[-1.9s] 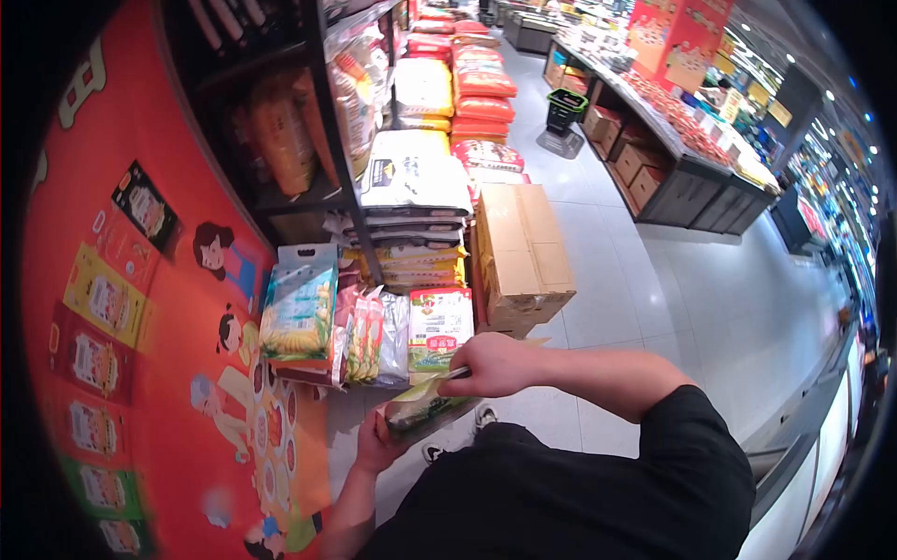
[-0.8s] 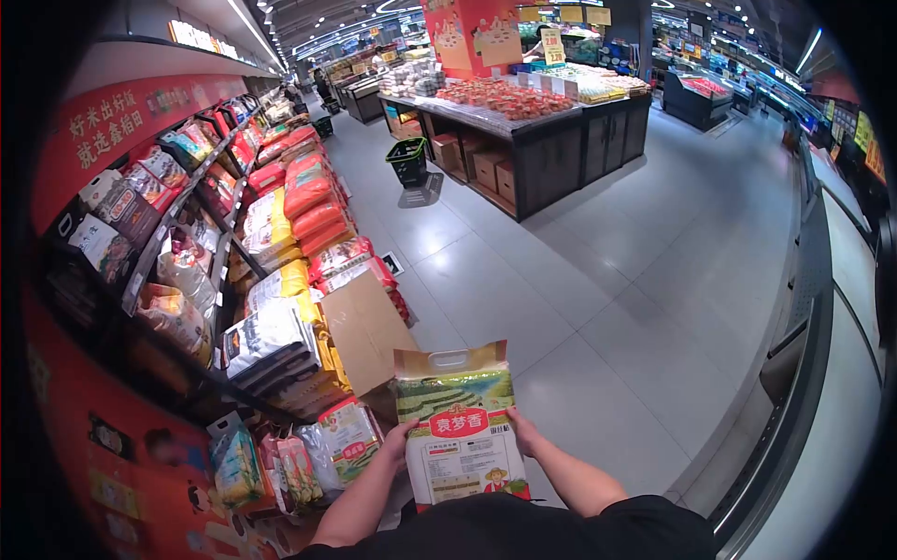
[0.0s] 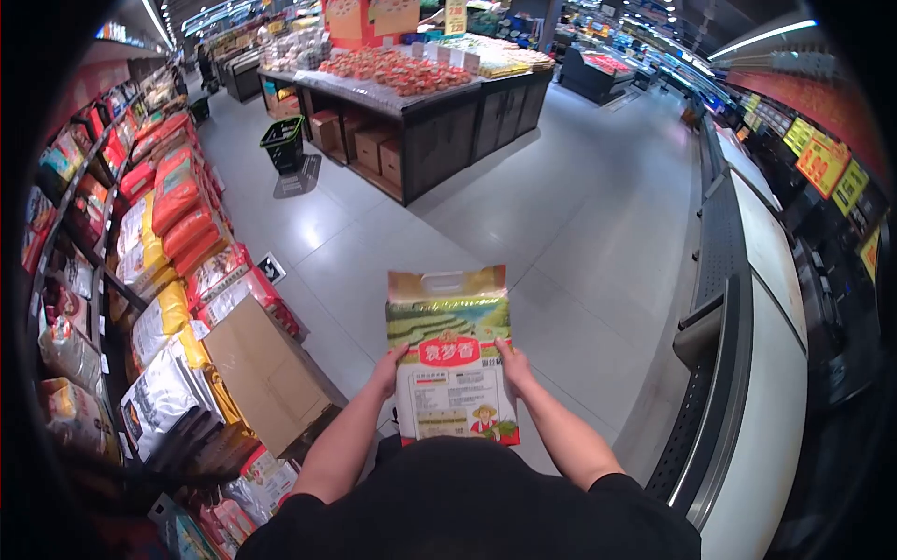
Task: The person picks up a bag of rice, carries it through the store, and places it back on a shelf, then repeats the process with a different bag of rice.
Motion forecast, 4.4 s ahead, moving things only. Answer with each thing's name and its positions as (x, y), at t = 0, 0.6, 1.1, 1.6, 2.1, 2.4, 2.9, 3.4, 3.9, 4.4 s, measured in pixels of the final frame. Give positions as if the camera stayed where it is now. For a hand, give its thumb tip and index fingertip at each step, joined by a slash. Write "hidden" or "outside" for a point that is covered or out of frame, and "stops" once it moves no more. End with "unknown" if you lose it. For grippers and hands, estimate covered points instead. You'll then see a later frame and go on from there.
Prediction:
gold, green and white rice bag with red label: (453, 364) (400, 270) (390, 195) (385, 169) (346, 145) (319, 145) (286, 143) (287, 127) (288, 118) (263, 116)
left hand: (404, 344)/(417, 347) (362, 252)/(371, 261) (357, 187)/(365, 195) (357, 162)/(363, 172) (322, 140)/(328, 150) (295, 147)/(302, 156) (264, 149)/(270, 157) (268, 125)/(272, 136) (270, 116)/(274, 124) (247, 118)/(252, 126)
right hand: (497, 342)/(492, 353) (438, 252)/(436, 266) (416, 176)/(416, 193) (408, 153)/(408, 168) (367, 129)/(371, 143) (334, 125)/(340, 137) (297, 125)/(303, 135) (299, 115)/(302, 125) (302, 108)/(304, 117) (274, 103)/(279, 112)

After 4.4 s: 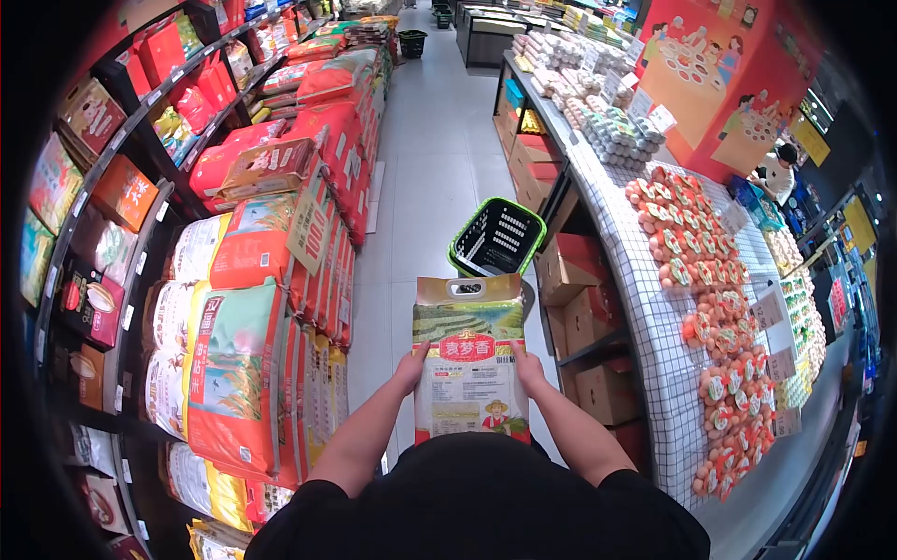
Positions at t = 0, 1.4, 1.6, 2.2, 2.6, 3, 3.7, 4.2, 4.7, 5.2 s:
gold, green and white rice bag with red label: (469, 357) (418, 191) (407, 173) (383, 154) (394, 134) (428, 120) (451, 89) (433, 79) (436, 62) (449, 56)
left hand: (426, 341)/(432, 353) (386, 159)/(384, 176) (375, 144)/(375, 159) (353, 138)/(356, 153) (369, 121)/(372, 135) (409, 96)/(400, 109) (434, 69)/(431, 80) (417, 62)/(412, 73) (424, 45)/(420, 55) (437, 39)/(434, 47)
right hand: (512, 344)/(513, 361) (446, 169)/(446, 184) (433, 150)/(432, 167) (400, 117)/(406, 135) (416, 101)/(420, 116) (451, 95)/(452, 110) (466, 67)/(466, 78) (448, 59)/(451, 69) (452, 47)/(453, 55) (463, 44)/(464, 51)

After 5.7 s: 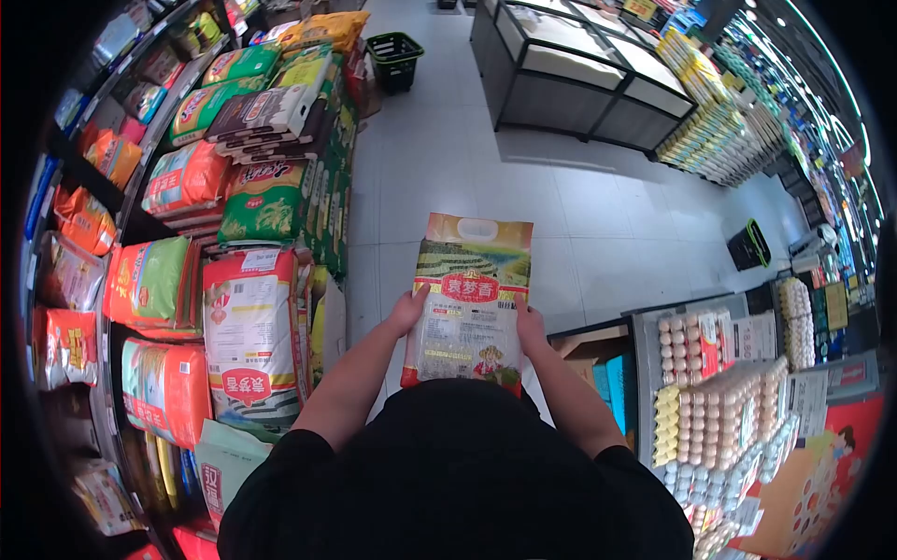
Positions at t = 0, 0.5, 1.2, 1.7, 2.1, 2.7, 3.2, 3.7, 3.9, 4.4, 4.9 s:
gold, green and white rice bag with red label: (468, 301) (375, 226) (325, 191) (277, 210) (255, 189) (251, 196) (251, 196) (251, 196) (251, 196) hidden hidden
left hand: (426, 285)/(418, 295) (335, 230)/(340, 247) (289, 204)/(298, 219) (248, 227)/(258, 242) (232, 201)/(237, 214) (314, 238)/(322, 254) (410, 241)/(418, 247) (495, 289)/(499, 290) (509, 277)/(514, 273) (500, 336)/(505, 330) (468, 490)/(474, 487)
right hand: (517, 296)/(516, 311) (404, 190)/(414, 202) (330, 145)/(347, 153) (266, 167)/(281, 171) (250, 160)/(247, 151) (273, 174)/(266, 180) (319, 217)/(322, 219) (336, 262)/(330, 264) (349, 285)/(345, 288) (353, 359)/(344, 354) (345, 463)/(346, 457)

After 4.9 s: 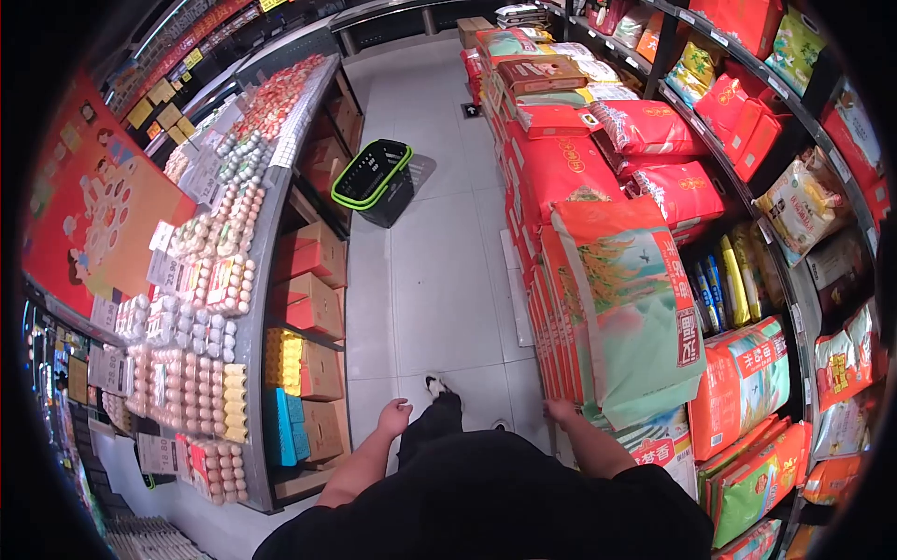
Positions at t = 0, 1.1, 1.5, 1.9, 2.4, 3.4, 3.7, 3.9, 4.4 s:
left hand: (411, 406)/(407, 403) (381, 241)/(380, 245) (381, 215)/(380, 220) (409, 122)/(407, 126) (391, 121)/(390, 124) (401, 66)/(399, 70) (397, 70)/(395, 74) (389, 63)/(388, 65) (392, 53)/(392, 54)
right hand: (543, 402)/(542, 406) (493, 247)/(498, 252) (498, 180)/(502, 183) (478, 120)/(479, 124) (476, 113)/(482, 117) (457, 51)/(459, 55) (462, 61)/(465, 64) (463, 59)/(467, 62) (450, 50)/(453, 53)

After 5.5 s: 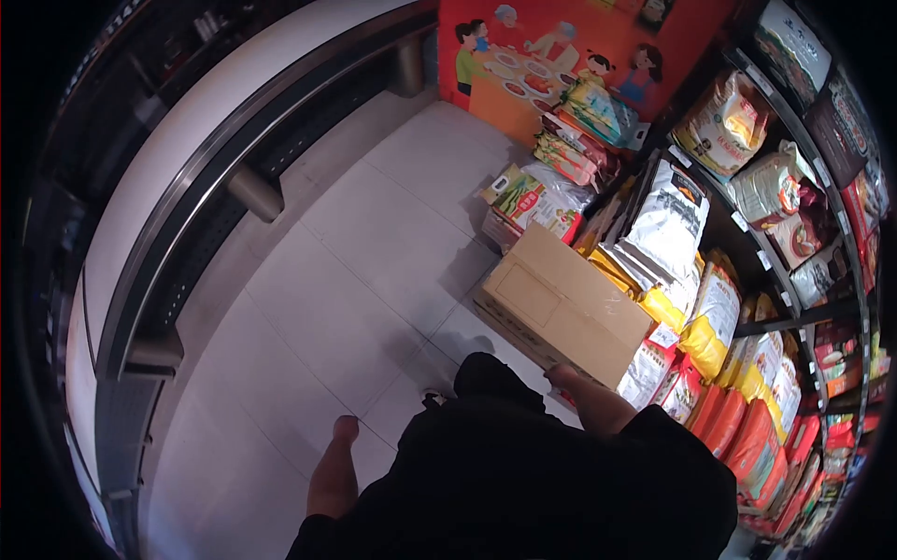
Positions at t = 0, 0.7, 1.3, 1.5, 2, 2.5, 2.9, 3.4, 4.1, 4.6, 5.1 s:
gold, green and white rice bag with red label: (535, 203) (535, 203) (535, 203) (535, 203) (535, 203) (536, 193) (525, 140) (490, 48) (387, 170) (350, 266) (373, 372)
left hand: (355, 424)/(357, 424) (337, 247)/(339, 255) (343, 164)/(341, 169) (341, 146)/(338, 152) (413, 84)/(411, 88) (443, 84)/(441, 87) (471, 76)/(476, 79) (481, 35)/(504, 37) (402, 95)/(416, 111) (369, 245)/(377, 251) (409, 375)/(412, 366)
right hand: (543, 377)/(549, 378) (452, 229)/(455, 235) (452, 180)/(458, 190) (444, 156)/(451, 169) (499, 161)/(506, 175) (509, 160)/(505, 167) (537, 117)/(529, 131) outside (306, 152)/(345, 159) (280, 269)/(305, 270) (311, 391)/(329, 379)

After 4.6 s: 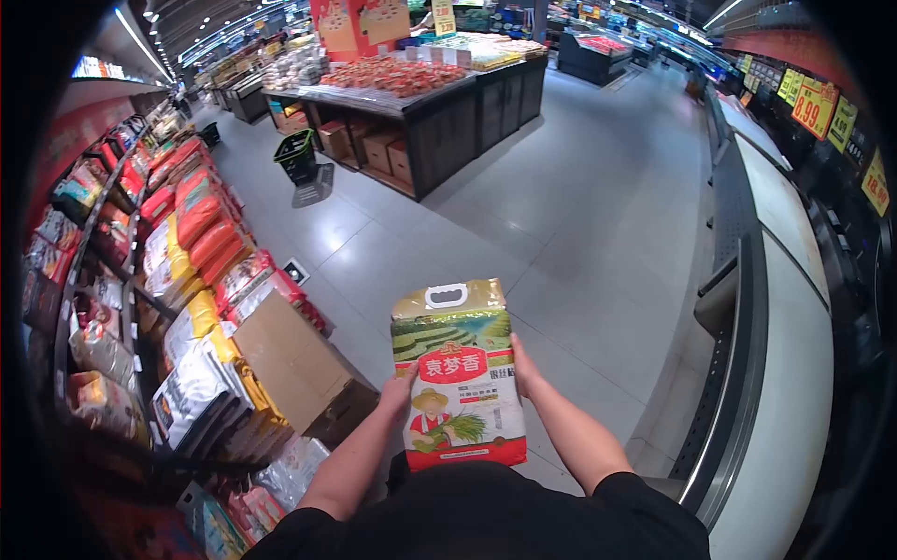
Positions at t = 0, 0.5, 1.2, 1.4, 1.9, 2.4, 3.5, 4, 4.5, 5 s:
gold, green and white rice bag with red label: (457, 375) (431, 287) (376, 245) (366, 230) (361, 201) (335, 179) (289, 182) (300, 166) (311, 154) (290, 159)
left hand: (414, 365)/(417, 374) (384, 264)/(390, 282) (339, 220)/(339, 245) (333, 203)/(335, 228) (331, 174)/(333, 196) (302, 159)/(305, 178) (264, 163)/(269, 179) (279, 145)/(279, 162) (288, 130)/(288, 145) (266, 143)/(267, 157)
right hand: (510, 337)/(490, 350) (455, 239)/(454, 261) (390, 199)/(401, 217) (379, 181)/(387, 199) (369, 158)/(377, 174) (340, 141)/(346, 154) (289, 146)/(298, 157) (307, 129)/(313, 141) (320, 123)/(324, 134) (293, 128)/(298, 138)

